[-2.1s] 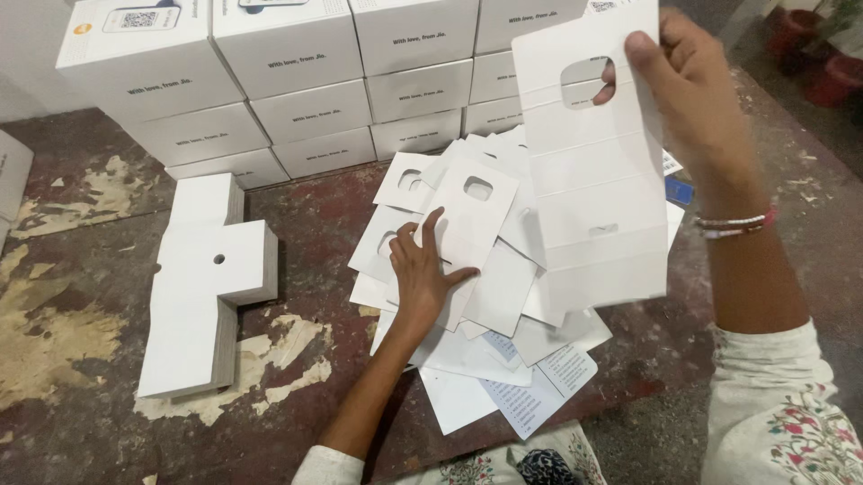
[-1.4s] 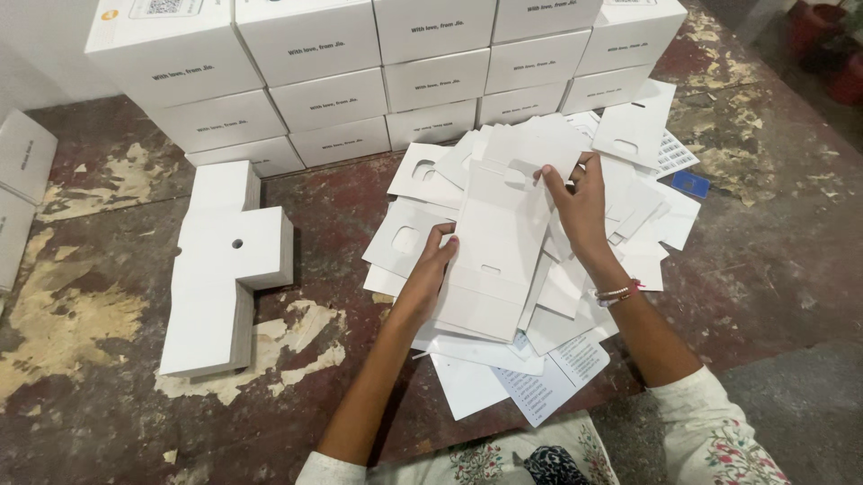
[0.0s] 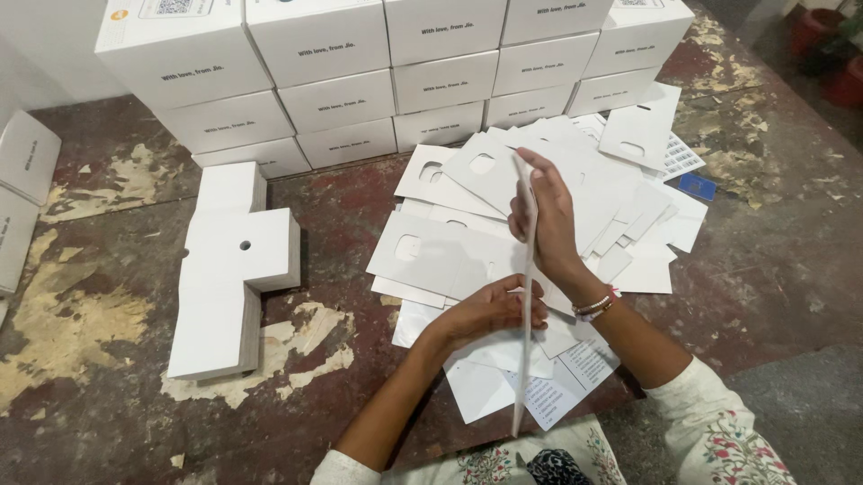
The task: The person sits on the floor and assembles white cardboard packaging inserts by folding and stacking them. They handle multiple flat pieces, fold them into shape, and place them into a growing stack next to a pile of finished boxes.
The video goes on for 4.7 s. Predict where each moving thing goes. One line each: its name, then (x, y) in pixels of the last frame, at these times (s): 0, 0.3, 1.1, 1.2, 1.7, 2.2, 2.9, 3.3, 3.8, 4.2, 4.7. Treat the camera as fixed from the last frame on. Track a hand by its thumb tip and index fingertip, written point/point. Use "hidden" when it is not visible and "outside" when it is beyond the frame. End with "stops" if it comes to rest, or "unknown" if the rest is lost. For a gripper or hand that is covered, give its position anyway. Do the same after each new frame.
bundle of white cardboard inserts: (526, 290) (522, 271) (500, 261) (495, 259) (388, 256) (416, 270) (407, 274) (404, 264) (407, 266) (418, 271) (418, 265)
white cardboard insert: (506, 182) (506, 182) (506, 182) (506, 182) (506, 182) (514, 189) (370, 272) hidden hidden hidden hidden
white cardboard insert: hidden hidden hidden hidden hidden hidden (475, 192) (475, 192) (475, 192) (475, 192) (512, 178)
left hand: (523, 295)/(537, 274) (504, 279)/(478, 254) (496, 282)/(475, 271) (493, 277)/(478, 267) (383, 261)/(374, 255) (412, 276)/(402, 266) (399, 267)/(401, 265) (403, 268)/(402, 262) (404, 269)/(405, 262) (410, 270)/(405, 263) (411, 269)/(406, 260)
right hand: (537, 180)/(514, 157) (560, 177)/(533, 165) (519, 199)/(512, 202) (520, 194)/(509, 192) (498, 237)/(510, 194) (517, 233)/(548, 172) (436, 312)/(440, 254) (443, 311)/(434, 260) (441, 312)/(435, 262) (493, 231)/(501, 194) (588, 169)/(585, 169)

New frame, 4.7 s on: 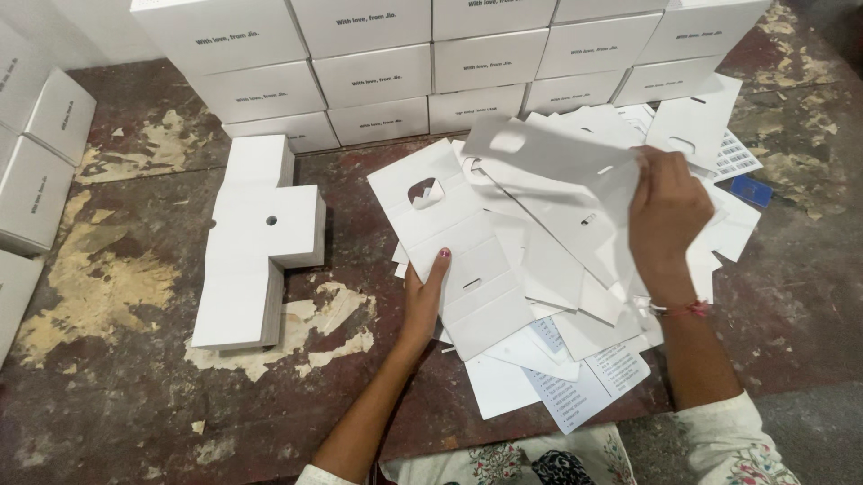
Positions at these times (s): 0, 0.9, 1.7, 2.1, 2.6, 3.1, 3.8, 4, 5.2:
bundle of white cardboard inserts: (450, 249) (446, 249) (449, 250) (450, 251) (448, 260) (460, 245) (454, 248) (456, 248) (412, 326)
white cardboard insert: (560, 164) (447, 247) hidden hidden hidden hidden hidden hidden hidden
white cardboard insert: (560, 216) (560, 216) (560, 216) (561, 203) (501, 213) (459, 241) hidden hidden hidden
left hand: (444, 253)/(438, 243) (435, 250)/(427, 241) (443, 254)/(431, 245) (445, 255)/(434, 246) (444, 251)/(432, 246) (447, 251)/(437, 244) (449, 251)/(442, 241) (448, 252)/(439, 241) (349, 369)/(311, 336)
right hand: (643, 160)/(640, 159) (500, 270)/(506, 264) (547, 217)/(573, 186) (568, 217)/(611, 188) (544, 212)/(540, 203) (496, 253)/(506, 231) (490, 261)/(500, 229) (490, 261)/(500, 227) (445, 313)/(411, 300)

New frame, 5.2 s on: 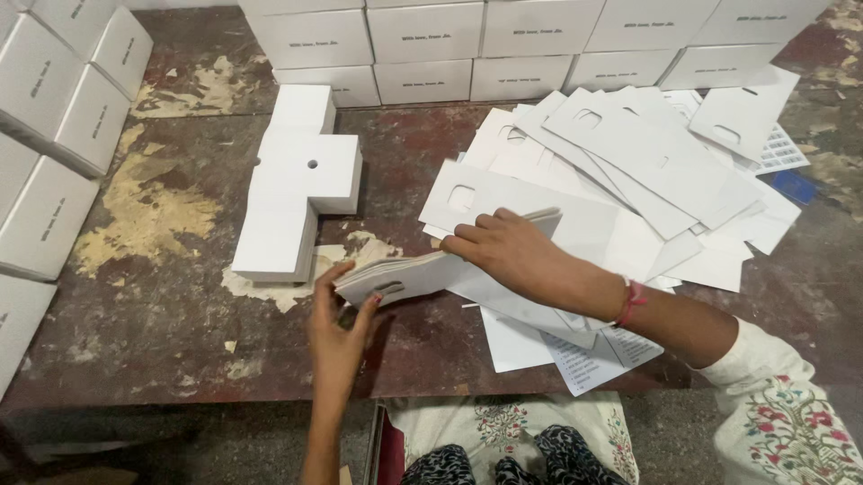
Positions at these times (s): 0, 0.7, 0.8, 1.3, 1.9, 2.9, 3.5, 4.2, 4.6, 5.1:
bundle of white cardboard inserts: (445, 265) (446, 261) (444, 262) (445, 263) (438, 262) (478, 200) (465, 199) (482, 220) (467, 232) (484, 216)
white cardboard insert: (641, 155) (641, 155) (641, 155) (641, 155) (641, 155) (641, 155) (643, 152) (631, 157) (513, 200) (487, 218)
left hand: (380, 301)/(348, 266) (390, 292)/(385, 293) (392, 289)/(383, 288) (394, 284)/(382, 297) (387, 291)/(372, 275) (471, 213)/(464, 204) (451, 193)/(457, 200) (475, 212)/(468, 216) (466, 202)/(466, 211) (472, 207)/(466, 208)
right hand: (480, 253)/(449, 238) (472, 257)/(453, 240) (462, 262)/(447, 236) (471, 269)/(464, 228) (441, 272)/(442, 250) (498, 197)/(494, 186) (602, 162)/(628, 129) (672, 116)/(681, 120) (541, 174)/(543, 166) (514, 207)/(529, 201)

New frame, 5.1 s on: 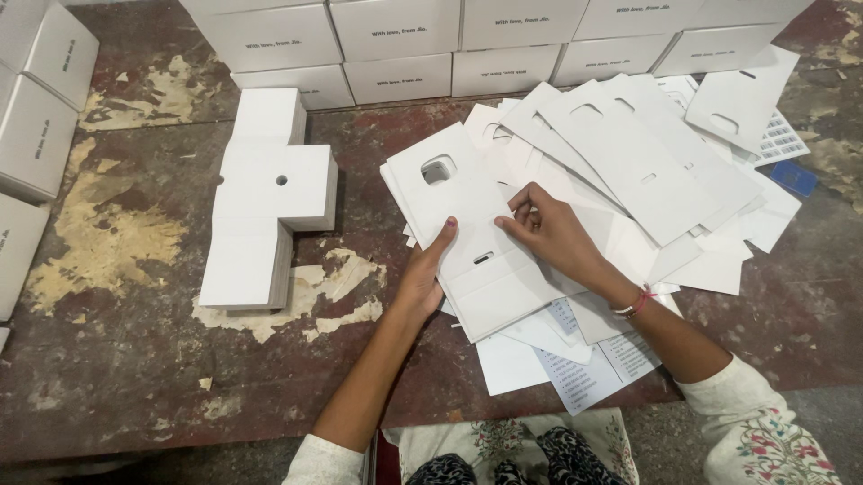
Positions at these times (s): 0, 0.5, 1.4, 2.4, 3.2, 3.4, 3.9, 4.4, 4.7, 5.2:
white cardboard insert: (628, 162) (628, 162) (623, 156) (484, 229) hidden hidden hidden hidden hidden hidden
white cardboard insert: hidden hidden hidden (599, 157) (599, 157) (599, 157) (599, 157) (597, 153) (595, 156) (677, 99)
right hand: (500, 224)/(516, 215) (493, 229)/(509, 206) (622, 157)/(674, 127) (511, 209)/(519, 200) (493, 219)/(507, 206) (493, 219)/(507, 204) (491, 221)/(504, 203) (595, 162)/(636, 124) (595, 170)/(646, 123) (728, 91)/(728, 100)

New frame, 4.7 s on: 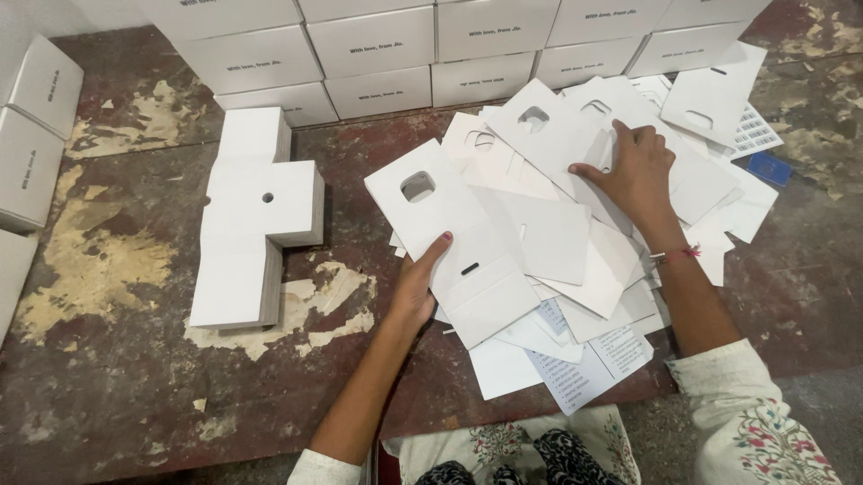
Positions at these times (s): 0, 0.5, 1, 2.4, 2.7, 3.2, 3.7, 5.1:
bundle of white cardboard inserts: (452, 242) (450, 242) (437, 252) (449, 242) (442, 233) (422, 227) (424, 229) (439, 236)
white cardboard insert: (573, 159) (645, 102) (478, 219) hidden hidden hidden hidden hidden
white cardboard insert: (534, 234) (534, 234) (534, 234) (534, 234) (534, 234) (509, 228) (513, 213) (445, 231)
left hand: (450, 239)/(443, 233) (448, 239)/(441, 233) (433, 230)/(430, 233) (443, 239)/(440, 232) (430, 232)/(429, 235) (408, 224)/(410, 225) (410, 226)/(411, 226) (390, 219)/(413, 220)
right hand: (573, 172)/(619, 126) (691, 92)/(693, 100) (513, 201)/(506, 194) (481, 227)/(476, 197) (506, 222)/(517, 180) (503, 251)/(520, 187) (531, 208)/(550, 193) (475, 235)/(474, 192)

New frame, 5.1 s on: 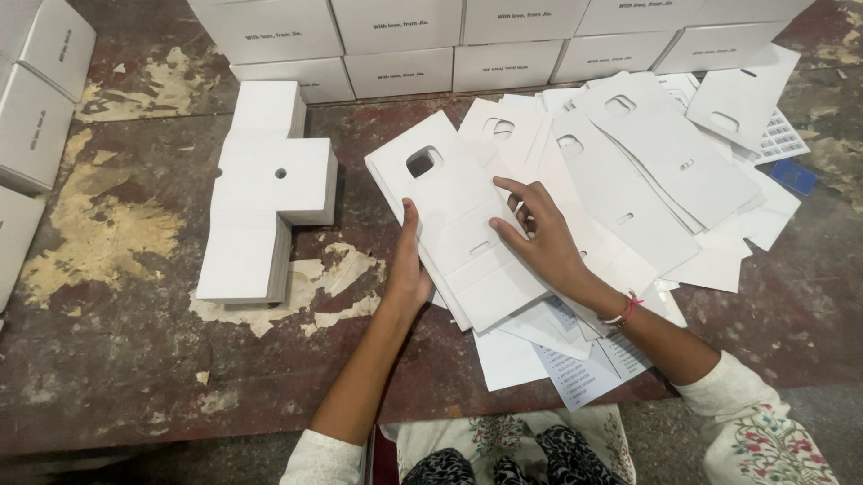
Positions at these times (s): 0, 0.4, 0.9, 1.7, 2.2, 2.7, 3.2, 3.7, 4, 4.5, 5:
bundle of white cardboard inserts: (456, 225) (454, 224) (453, 225) (448, 224) (435, 217) (433, 214) (458, 229) (454, 236) (461, 232) stops
white cardboard insert: (587, 249) (587, 249) (587, 249) (559, 256) (555, 252) (539, 205) (547, 183) (483, 223) (470, 225) hidden hidden
left hand: (407, 205)/(427, 208) (427, 209)/(437, 212) (436, 214)/(435, 215) (430, 213)/(433, 216) (413, 208)/(419, 210) (411, 207)/(417, 209) (441, 216)/(438, 220) (442, 214)/(438, 216) (451, 219)/(444, 215) (459, 224)/(455, 214) (452, 222)/(443, 219)
right hand: (493, 226)/(495, 182) (489, 232)/(491, 186) (485, 233)/(488, 187) (524, 208)/(549, 161) (525, 290)/(523, 197) (565, 221)/(566, 190) (582, 156)/(573, 152) (509, 201)/(519, 186) (497, 206)/(513, 195) (494, 210)/(513, 199) (509, 198)/(513, 196)

